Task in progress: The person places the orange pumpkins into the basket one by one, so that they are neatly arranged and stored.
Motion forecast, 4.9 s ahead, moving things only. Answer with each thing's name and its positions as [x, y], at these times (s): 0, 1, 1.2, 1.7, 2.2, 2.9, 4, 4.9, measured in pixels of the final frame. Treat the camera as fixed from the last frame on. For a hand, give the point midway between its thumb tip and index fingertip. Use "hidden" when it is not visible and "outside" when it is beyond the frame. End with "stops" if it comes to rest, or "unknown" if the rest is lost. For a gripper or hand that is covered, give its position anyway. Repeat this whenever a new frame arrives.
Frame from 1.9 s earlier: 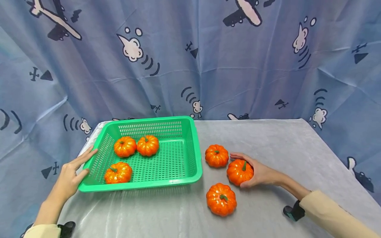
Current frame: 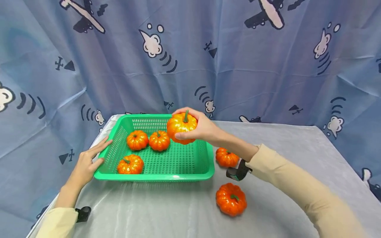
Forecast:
orange pumpkin: [182, 128] [150, 148] [153, 153] [153, 163] stops
orange pumpkin: [227, 157] [227, 157] [227, 157] [227, 157] [227, 157] [227, 157] [229, 153] [246, 124]
right hand: [180, 126] [152, 149] [154, 155] [157, 168] [157, 168] [188, 140] [230, 151] [245, 122]

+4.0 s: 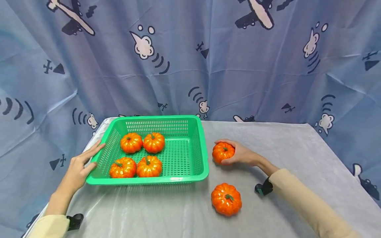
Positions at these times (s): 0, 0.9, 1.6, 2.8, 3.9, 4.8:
orange pumpkin: [223, 153] [239, 124] [205, 115] [178, 133] [182, 141] [182, 141]
right hand: [225, 151] [239, 121] [207, 115] [179, 135] [184, 130] [227, 196]

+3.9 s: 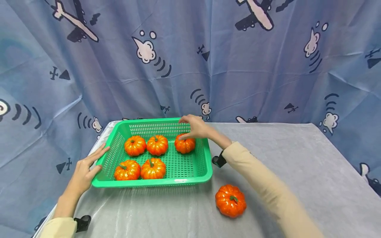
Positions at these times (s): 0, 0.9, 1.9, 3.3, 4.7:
orange pumpkin: [231, 201] [229, 202] [247, 147] [195, 126] [182, 165]
right hand: [187, 132] [231, 198] [247, 147] [196, 127] [186, 170]

